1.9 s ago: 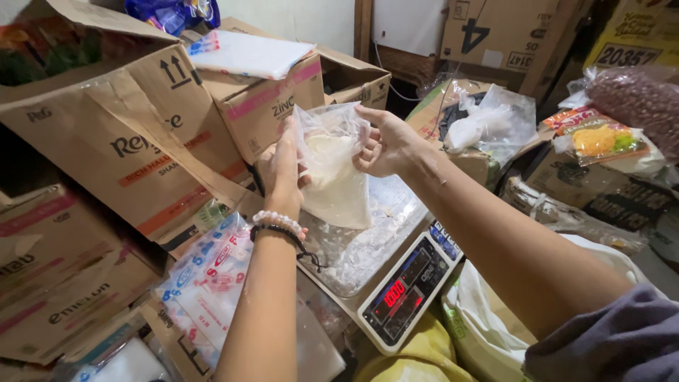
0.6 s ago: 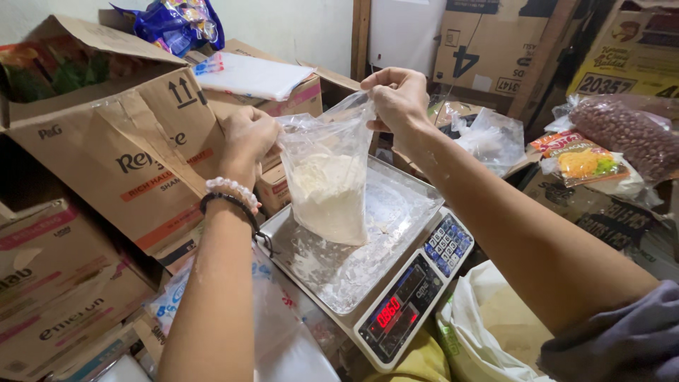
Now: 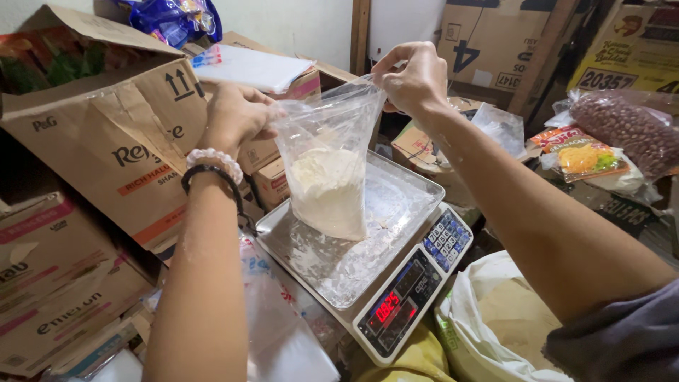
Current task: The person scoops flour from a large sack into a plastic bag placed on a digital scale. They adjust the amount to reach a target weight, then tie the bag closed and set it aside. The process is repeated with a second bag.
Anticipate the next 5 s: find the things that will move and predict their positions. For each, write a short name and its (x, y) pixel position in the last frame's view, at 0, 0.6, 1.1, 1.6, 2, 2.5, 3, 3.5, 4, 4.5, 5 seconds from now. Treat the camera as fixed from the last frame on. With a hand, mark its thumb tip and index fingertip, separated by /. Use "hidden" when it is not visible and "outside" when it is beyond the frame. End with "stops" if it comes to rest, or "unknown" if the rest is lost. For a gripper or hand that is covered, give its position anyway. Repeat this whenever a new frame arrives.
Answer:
clear plastic bag of flour: (328, 178) (325, 179) (329, 178) (329, 180) (327, 179) (328, 187) (324, 181) (333, 186) (328, 195) stops
left hand: (284, 109)/(279, 111) (268, 87)/(264, 81) (259, 75)/(248, 69) (305, 117)/(299, 102) (289, 97)/(295, 104) (322, 75)/(328, 78) (291, 92)/(288, 70) (350, 166)/(308, 136) (326, 156)/(318, 157) (331, 154)/(321, 160) (328, 145)/(322, 137)
right hand: (383, 78)/(375, 71) (370, 93)/(372, 90) (385, 44)/(393, 41) (383, 72)/(386, 69) (365, 124)/(371, 92) (308, 173)/(305, 143) (303, 121)/(306, 109) (295, 117)/(297, 122) (281, 129)/(286, 136) (280, 128)/(297, 144) (303, 162)/(306, 129)

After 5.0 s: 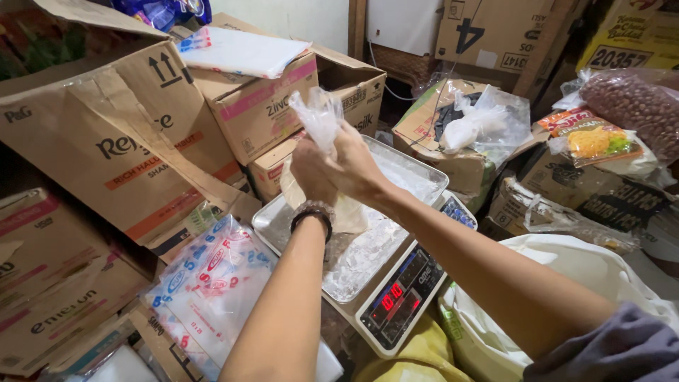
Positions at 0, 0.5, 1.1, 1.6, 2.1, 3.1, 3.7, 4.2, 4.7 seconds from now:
left hand: (329, 136)/(322, 127) (338, 150)/(310, 136) (331, 152)/(319, 150) (332, 155)/(322, 152) (334, 152)/(332, 146) (340, 135)/(338, 151) (336, 125)/(332, 153) (325, 146)/(326, 156) (313, 142)/(321, 160)
right hand: (304, 154)/(306, 119) (313, 132)/(304, 120) (312, 116)/(316, 144) (318, 92)/(316, 126) (325, 83)/(324, 118) (314, 152)/(334, 127) (337, 154)/(349, 164) (331, 132)/(345, 170) (329, 172)/(311, 159)

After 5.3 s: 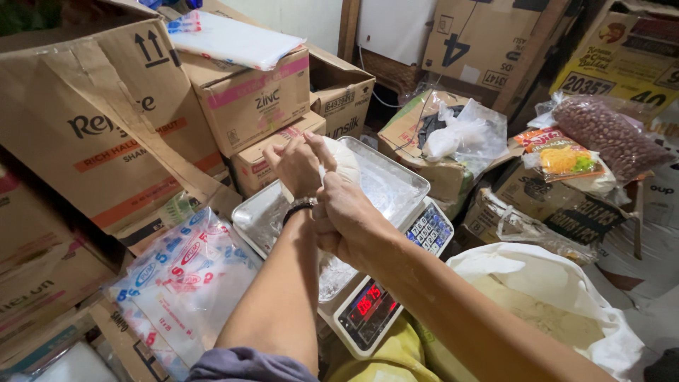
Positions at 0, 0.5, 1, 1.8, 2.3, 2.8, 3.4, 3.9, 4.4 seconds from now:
clear plastic bag of flour: (329, 173) (326, 175) (336, 192) (328, 191) (327, 187) (324, 189) (324, 191) (327, 187) (329, 184)
left hand: (310, 145)/(312, 156) (300, 140)/(302, 154) (334, 142)/(329, 161) (324, 127)/(332, 143) (316, 136)/(308, 110) (319, 128)/(339, 129) (313, 153)/(327, 149) (315, 147)/(311, 147) (334, 145)/(331, 139)
right hand: (326, 175)/(321, 193) (313, 153)/(312, 184) (342, 125)/(358, 131) (345, 97)/(342, 121) (332, 92)/(329, 114) (324, 114)/(322, 120) (328, 131)/(324, 126) (331, 125)/(332, 131) (334, 136)/(329, 130)

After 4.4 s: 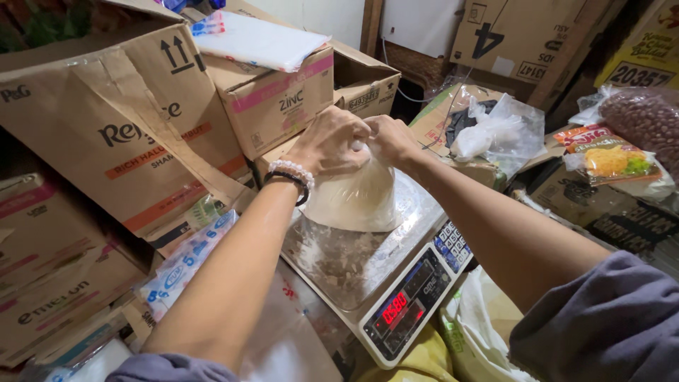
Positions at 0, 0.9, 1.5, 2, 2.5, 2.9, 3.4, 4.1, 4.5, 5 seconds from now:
left hand: (362, 148)/(359, 142) (366, 138)/(349, 146) (354, 141)/(353, 143) (359, 147)/(350, 146) (367, 147)/(356, 155) (356, 151)/(345, 159) (352, 163)/(346, 158) (341, 157)/(349, 147) (351, 149)/(349, 147) (355, 149)/(348, 146)
right hand: (362, 138)/(356, 131) (367, 135)/(362, 146) (353, 146)/(348, 150) (359, 154)/(344, 157) (353, 154)/(328, 170) (347, 164)/(340, 175) (358, 160)/(357, 144) (355, 151)/(360, 139) (358, 148)/(361, 142) (364, 141)/(369, 139)

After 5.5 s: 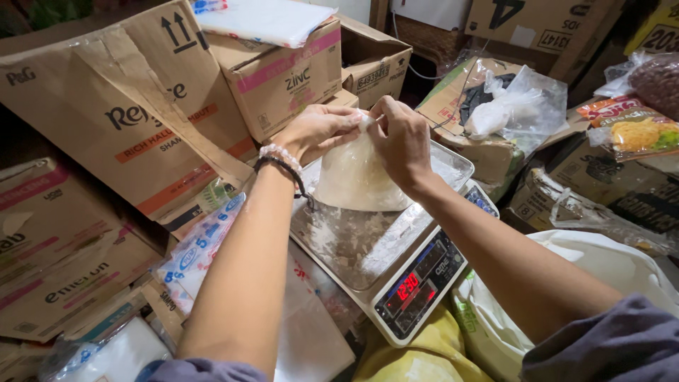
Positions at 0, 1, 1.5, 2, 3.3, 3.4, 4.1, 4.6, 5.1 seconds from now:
clear plastic bag of flour: (359, 172) (364, 172) (373, 173) (379, 175) (376, 167) (378, 166) (375, 167) stops
left hand: (355, 117)/(362, 118) (361, 103)/(367, 110) (368, 102)/(373, 108) (379, 107)/(381, 109) (382, 110)/(372, 115) (387, 111)/(374, 118) (379, 120)/(368, 118) (373, 126)/(362, 118) (348, 130)/(349, 111)
right hand: (368, 120)/(376, 116) (367, 139)/(375, 132) (369, 122)/(379, 133) (385, 109)/(386, 116) (380, 104)/(385, 113) (379, 105)/(386, 111) (371, 97)/(381, 104) (367, 100)/(377, 97) (358, 134)/(383, 114)

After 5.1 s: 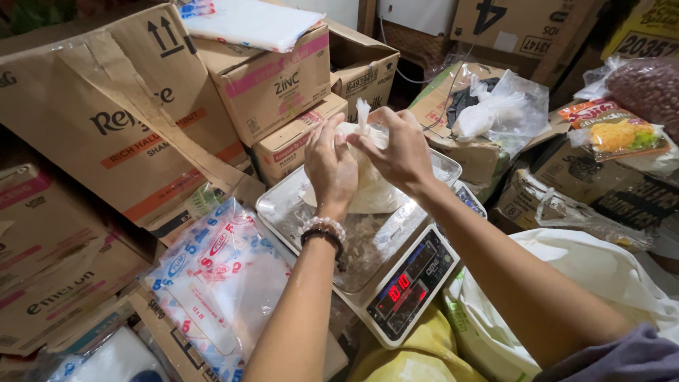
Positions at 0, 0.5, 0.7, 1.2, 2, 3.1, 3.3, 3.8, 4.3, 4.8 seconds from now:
clear plastic bag of flour: (364, 173) (363, 174) (360, 174) (355, 175) (357, 175) (389, 175) (409, 177) (479, 187) (568, 214) (662, 265)
left hand: (339, 135)/(341, 116) (337, 137)/(333, 123) (327, 139)/(327, 129) (319, 144)/(318, 134) (321, 150)/(313, 143) (350, 144)/(343, 135) (370, 145)/(363, 135) (439, 149)/(431, 138) (527, 169)/(516, 155) (623, 207)/(607, 191)
right hand: (349, 138)/(374, 119) (350, 143)/(372, 124) (349, 145)/(371, 127) (345, 141)/(365, 130) (353, 132)/(371, 147) (387, 113)/(404, 130) (409, 110)/(425, 130) (493, 118)/(502, 138) (596, 143)/(608, 169) outside

